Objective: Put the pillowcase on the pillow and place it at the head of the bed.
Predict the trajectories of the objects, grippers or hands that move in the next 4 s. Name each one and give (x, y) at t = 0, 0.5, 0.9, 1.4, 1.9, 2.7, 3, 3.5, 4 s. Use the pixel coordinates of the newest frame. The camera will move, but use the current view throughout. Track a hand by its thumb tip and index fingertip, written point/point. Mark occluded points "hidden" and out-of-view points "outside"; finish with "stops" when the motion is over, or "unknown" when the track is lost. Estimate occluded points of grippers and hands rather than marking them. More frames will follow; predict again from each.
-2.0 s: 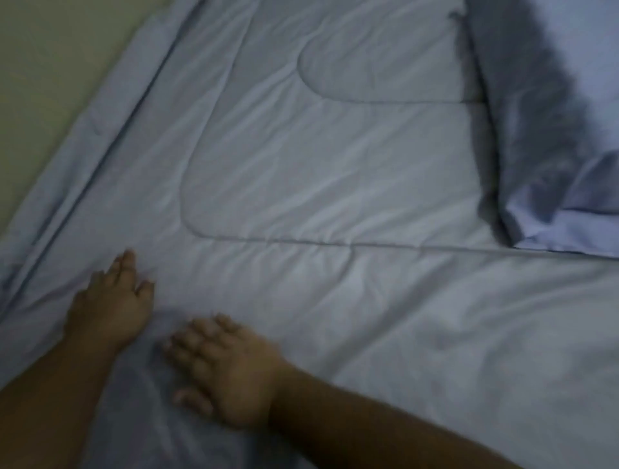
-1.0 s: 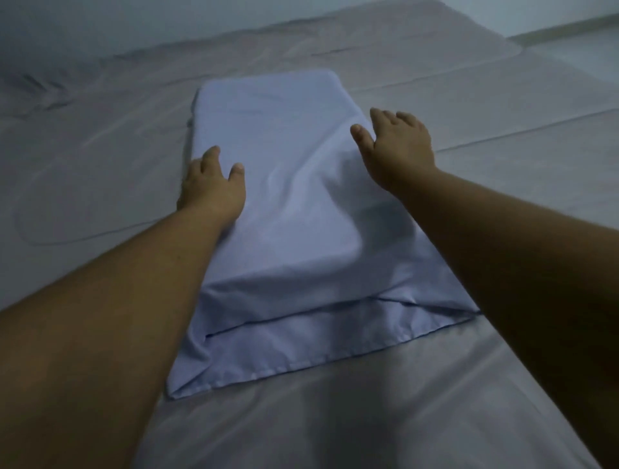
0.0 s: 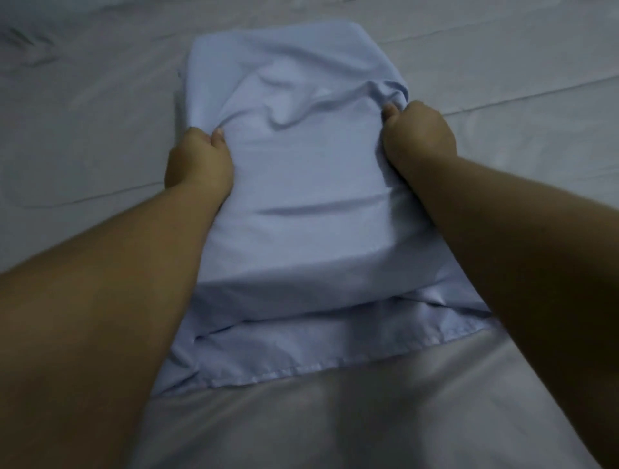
pillow in lavender pillowcase: (308, 169) (302, 267) outside outside (257, 420) (252, 345) (247, 346) (234, 369) (230, 461)
left hand: (215, 124)/(205, 145) (118, 192)/(127, 232) outside outside (145, 305)/(154, 265) (107, 174)/(110, 176) (108, 182)/(108, 193) (33, 216)/(40, 212) (199, 338)/(182, 276)
right hand: (395, 102)/(406, 116) (450, 142)/(466, 172) unknown

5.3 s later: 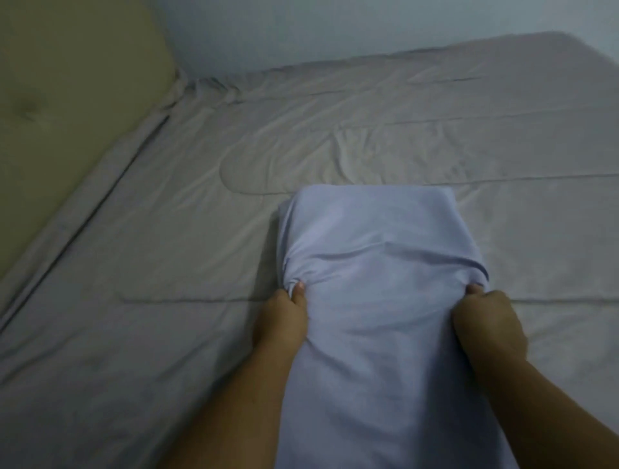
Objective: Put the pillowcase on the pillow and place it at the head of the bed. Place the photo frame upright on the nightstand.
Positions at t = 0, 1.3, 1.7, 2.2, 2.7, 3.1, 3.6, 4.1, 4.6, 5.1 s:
pillow in lavender pillowcase: (382, 324) (31, 229) (11, 230) (6, 229) (6, 229) (6, 229) hidden hidden hidden hidden
left hand: (298, 279)/(287, 301) outside (10, 154)/(6, 126) outside outside outside outside outside outside outside
right hand: (478, 284)/(484, 303) (105, 226)/(120, 233) (57, 203)/(84, 196) (60, 228)/(89, 221) outside outside outside outside outside outside

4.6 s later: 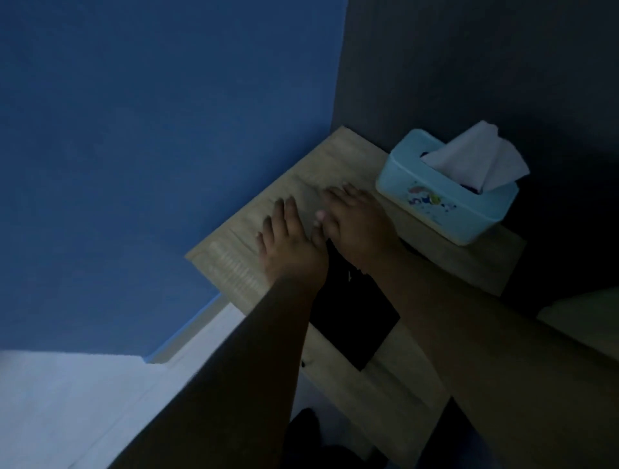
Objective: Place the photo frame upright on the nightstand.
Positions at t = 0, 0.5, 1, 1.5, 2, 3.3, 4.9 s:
black-backed photo frame: (353, 295) (353, 295) (365, 294) (363, 293) (347, 264) (313, 230) (387, 240)
left hand: (315, 218)/(287, 194) (323, 287)/(296, 262) (324, 282)/(300, 259) (310, 261)/(293, 249) (309, 217)/(318, 222) (286, 251)/(282, 216) (408, 288)/(399, 206)
right hand: (322, 210)/(326, 196) (348, 307)/(340, 268) (358, 361)/(331, 298) (362, 363)/(340, 302) (342, 313)/(329, 256) (342, 258)/(348, 220) (408, 194)/(378, 199)

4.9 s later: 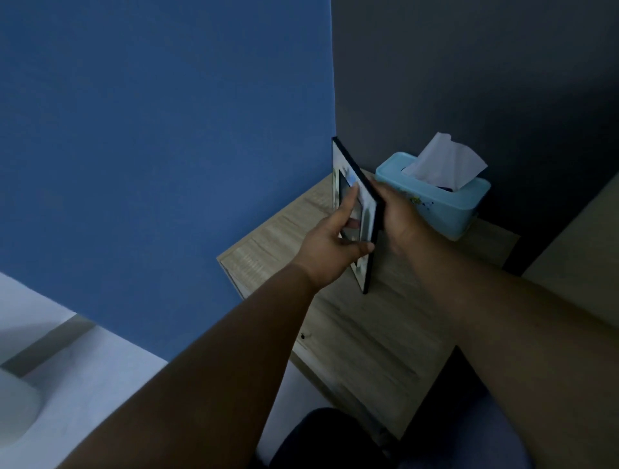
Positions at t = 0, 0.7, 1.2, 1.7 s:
black-backed photo frame: (355, 213) (371, 218) stops
left hand: (372, 246)/(355, 181) (394, 250)/(386, 189) (394, 252)/(381, 197) (377, 249)/(352, 193)

